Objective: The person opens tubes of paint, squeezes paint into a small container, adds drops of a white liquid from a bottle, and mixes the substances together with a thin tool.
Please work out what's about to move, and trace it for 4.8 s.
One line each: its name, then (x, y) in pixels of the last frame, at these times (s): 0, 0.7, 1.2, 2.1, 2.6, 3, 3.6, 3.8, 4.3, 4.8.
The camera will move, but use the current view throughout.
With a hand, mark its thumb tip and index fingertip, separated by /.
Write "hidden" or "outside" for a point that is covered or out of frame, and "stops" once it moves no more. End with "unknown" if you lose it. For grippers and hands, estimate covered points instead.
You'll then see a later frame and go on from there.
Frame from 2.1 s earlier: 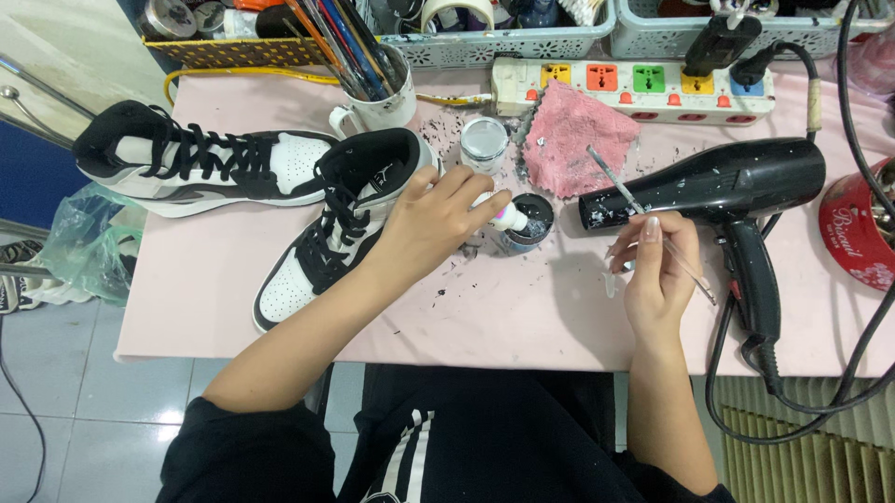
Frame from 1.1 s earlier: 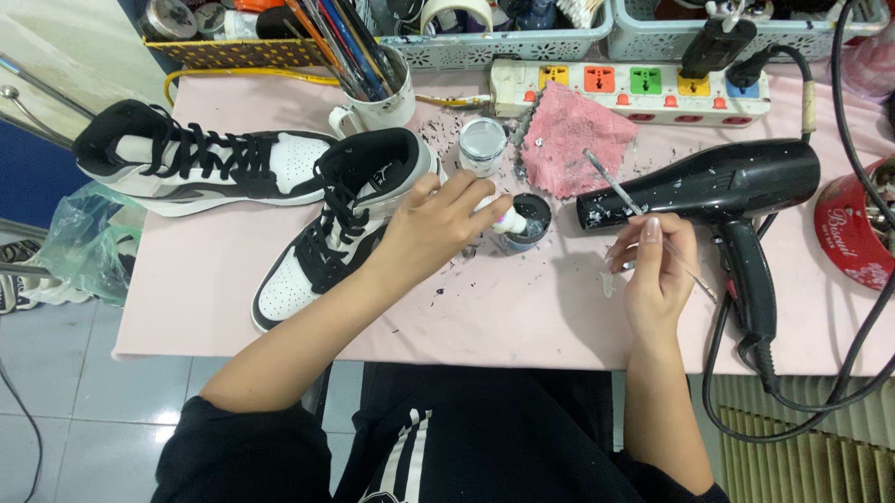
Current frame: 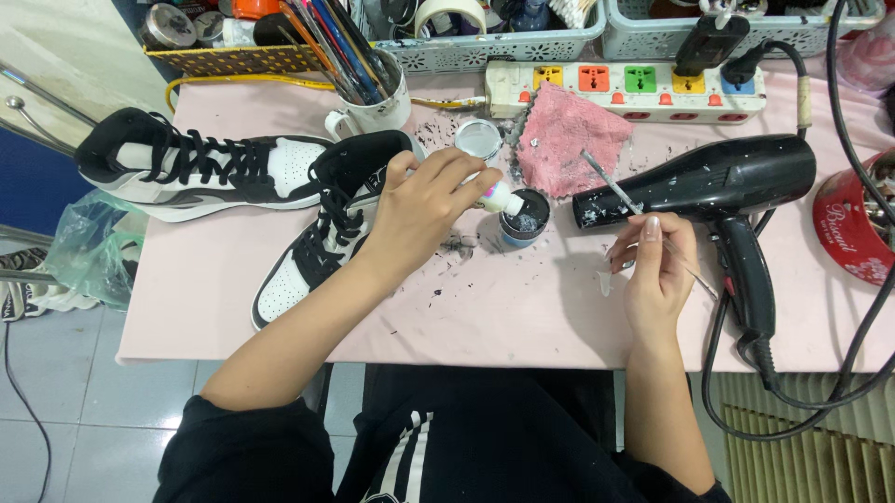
small white bottle: (491, 194) (493, 198) (492, 199) (489, 188) (466, 215) (464, 243) (477, 286) (478, 293) (476, 328) (486, 346)
black bottle cap: hidden hidden hidden hidden hidden (626, 265) (524, 275) (527, 283) (519, 326) (606, 333)
thin clear-handled paintbrush: (649, 224) (651, 224) (650, 224) (661, 224) (583, 180) (561, 180) stops
left hand: (472, 192)/(494, 171) (471, 197)/(498, 178) (468, 196)/(497, 177) (497, 211)/(478, 169) (485, 233)/(467, 192) (486, 253)/(472, 218) (498, 295)/(493, 255) (499, 305)/(491, 261) (507, 337)/(501, 285) (519, 351)/(516, 301)
right hand: (651, 225)/(638, 223) (653, 227)/(639, 222) (652, 225)/(639, 222) (669, 224)/(664, 215) (604, 228)/(575, 192) (618, 276)/(666, 251) (530, 290)/(531, 257) (531, 297)/(532, 264) (535, 340)/(523, 305) (595, 335)/(627, 289)

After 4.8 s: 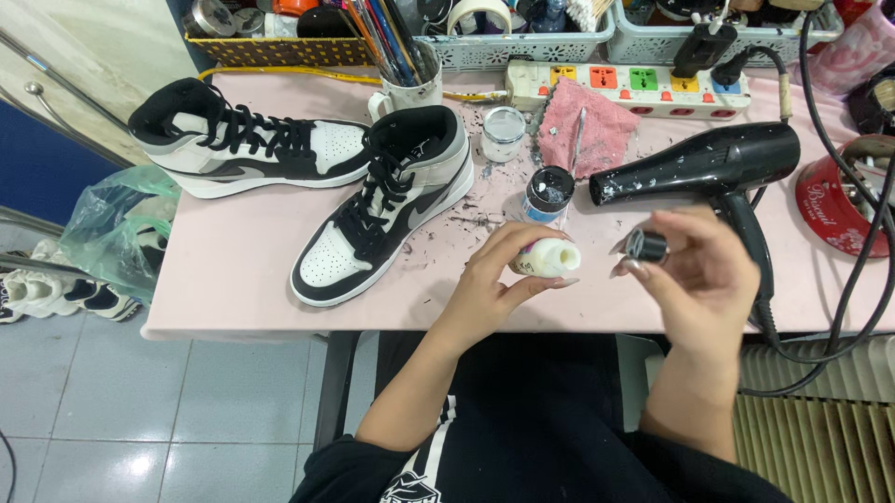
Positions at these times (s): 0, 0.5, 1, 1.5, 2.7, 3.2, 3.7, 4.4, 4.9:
small white bottle: (545, 258) (551, 260) (549, 258) (537, 229) (527, 148) (463, 76) (407, 13) stops
black bottle cap: (646, 246) (623, 261) (604, 250) (576, 219) (535, 97) (460, 35) outside stops
thin clear-handled paintbrush: (575, 165) (575, 165) (575, 165) (575, 165) (575, 165) (575, 165) (575, 165) (574, 166) (684, 87)
small jar of black paint: (548, 193) (548, 193) (548, 193) (548, 193) (548, 193) (548, 193) (548, 193) (545, 189) (532, 173)
left hand: (558, 285)/(557, 238) (565, 289)/(562, 239) (561, 281)/(564, 235) (546, 249)/(542, 203) (529, 152)/(500, 95) (513, 151)/(489, 105) (511, 163)/(499, 131) (547, 223)/(533, 162) (538, 201)/(512, 153)
right hand: (630, 260)/(657, 218) (628, 278)/(626, 239) (590, 269)/(601, 239) (578, 206)/(586, 230) (547, 108)/(530, 84) outside (567, 4)/outside (584, 164)/(577, 159) (644, 97)/(655, 89)

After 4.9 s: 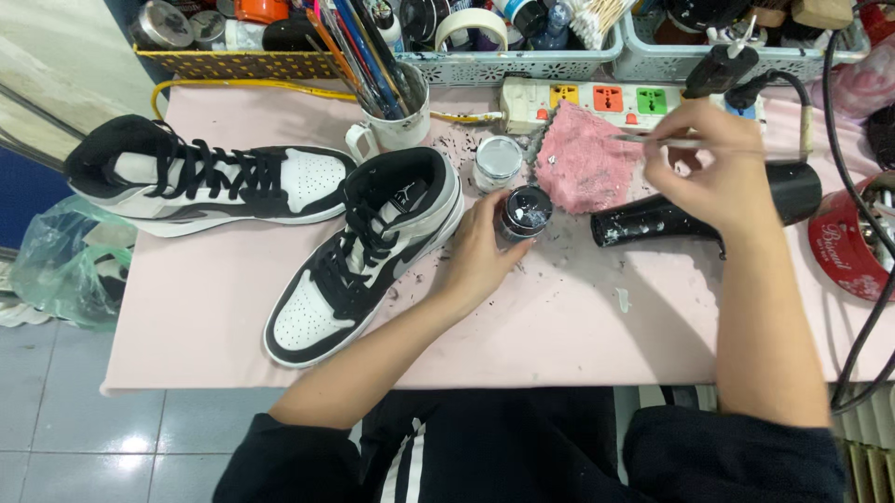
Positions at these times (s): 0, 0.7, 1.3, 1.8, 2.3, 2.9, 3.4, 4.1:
thin clear-handled paintbrush: (695, 144) (659, 147) (414, 29) (411, 37) (412, 41) (406, 26) (411, 13) hidden
right hand: (650, 150)/(663, 141) (639, 142)/(635, 138) (401, 72)/(409, 57) (401, 67)/(411, 52) (407, 82)/(417, 67) (387, 49)/(404, 33) (385, 43)/(407, 27) (389, 68)/(412, 52)

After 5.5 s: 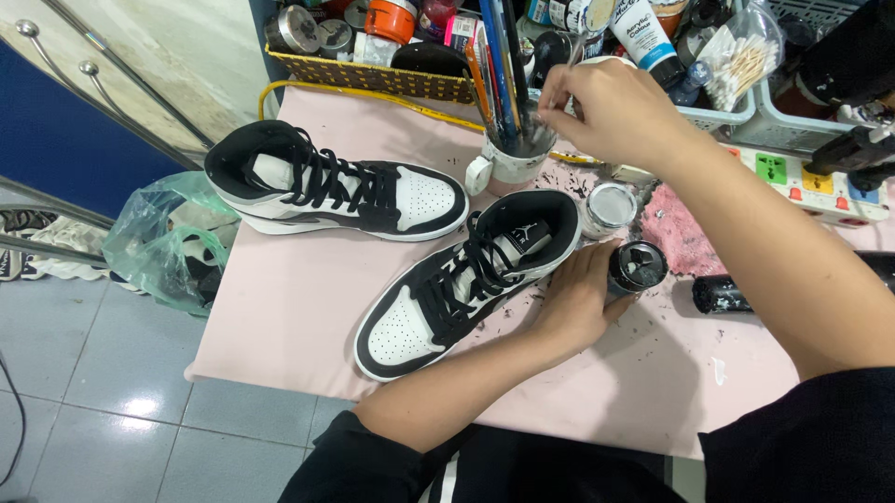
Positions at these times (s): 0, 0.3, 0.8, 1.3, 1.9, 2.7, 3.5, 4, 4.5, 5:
thin clear-handled paintbrush: (571, 67) (579, 58) (590, 37) (567, 46) (575, 48) (549, 65) (580, 61) (571, 66) (577, 61) (588, 52)
right hand: (542, 131)/(551, 120) (545, 133)/(549, 124) (557, 90)/(574, 83) (540, 87)/(573, 83) (543, 99)/(565, 92) (528, 88)/(559, 88) (574, 97)/(572, 84) (554, 121)/(555, 108) (562, 102)/(566, 90) (575, 69)/(590, 66)

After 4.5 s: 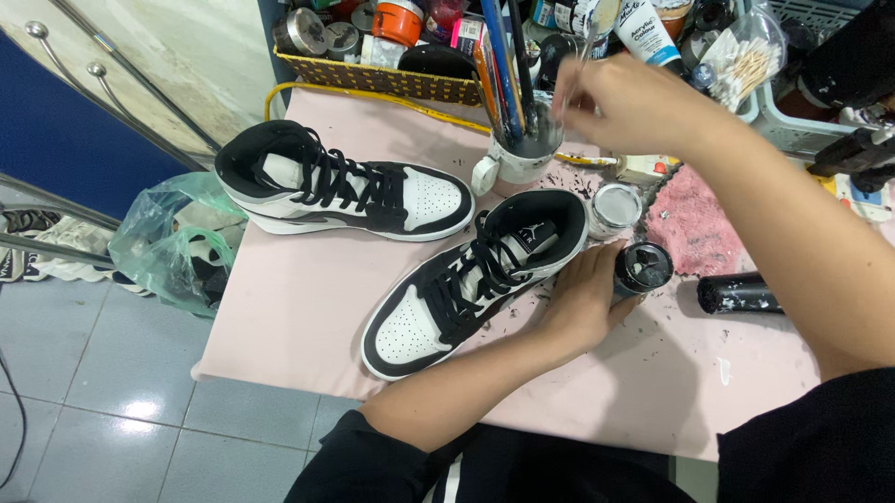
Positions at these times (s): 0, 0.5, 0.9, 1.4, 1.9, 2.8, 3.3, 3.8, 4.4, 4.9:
thin clear-handled paintbrush: (582, 61) (592, 52) (582, 56) (569, 61) (557, 65) (551, 72) (575, 43) (690, 132) (807, 222) (827, 220)
right hand: (567, 102)/(570, 90) (580, 70)/(594, 66) (550, 100)/(563, 80) (531, 125)/(535, 105) (548, 98)/(567, 79) (535, 105)/(556, 93) (552, 76)/(580, 66) (772, 49)/(773, 56) (761, 218)/(772, 222) (791, 197)/(799, 219)

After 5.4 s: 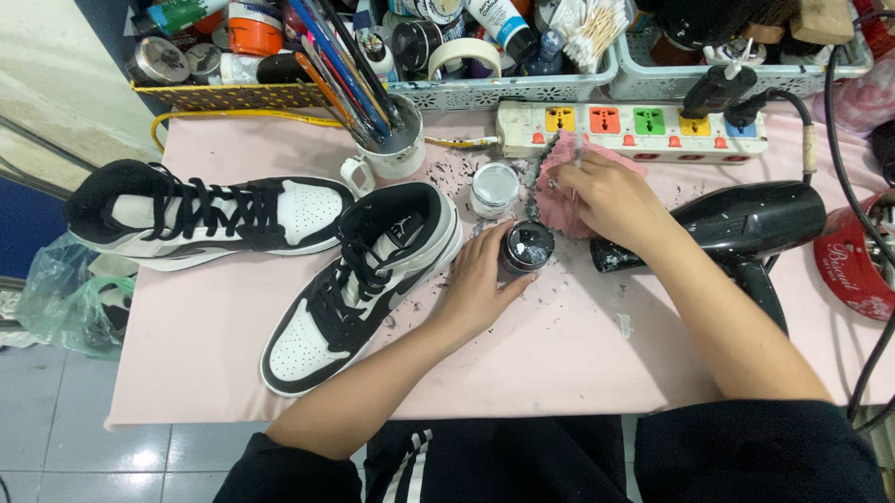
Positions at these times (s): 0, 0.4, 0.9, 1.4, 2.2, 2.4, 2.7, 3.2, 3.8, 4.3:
thin clear-handled paintbrush: (579, 161) (584, 166) (618, 25) (655, 183) (672, 195) (727, 191) (677, 253) (651, 265) (652, 261) (657, 251)
right hand: (578, 200)/(561, 182) (570, 177)/(572, 175) (579, 59)/(597, 57) (628, 154)/(623, 183) (632, 179)/(630, 187) (684, 180)/(675, 187) (621, 237)/(626, 246) (584, 248)/(593, 255) (589, 244)/(597, 253) (592, 241)/(597, 251)

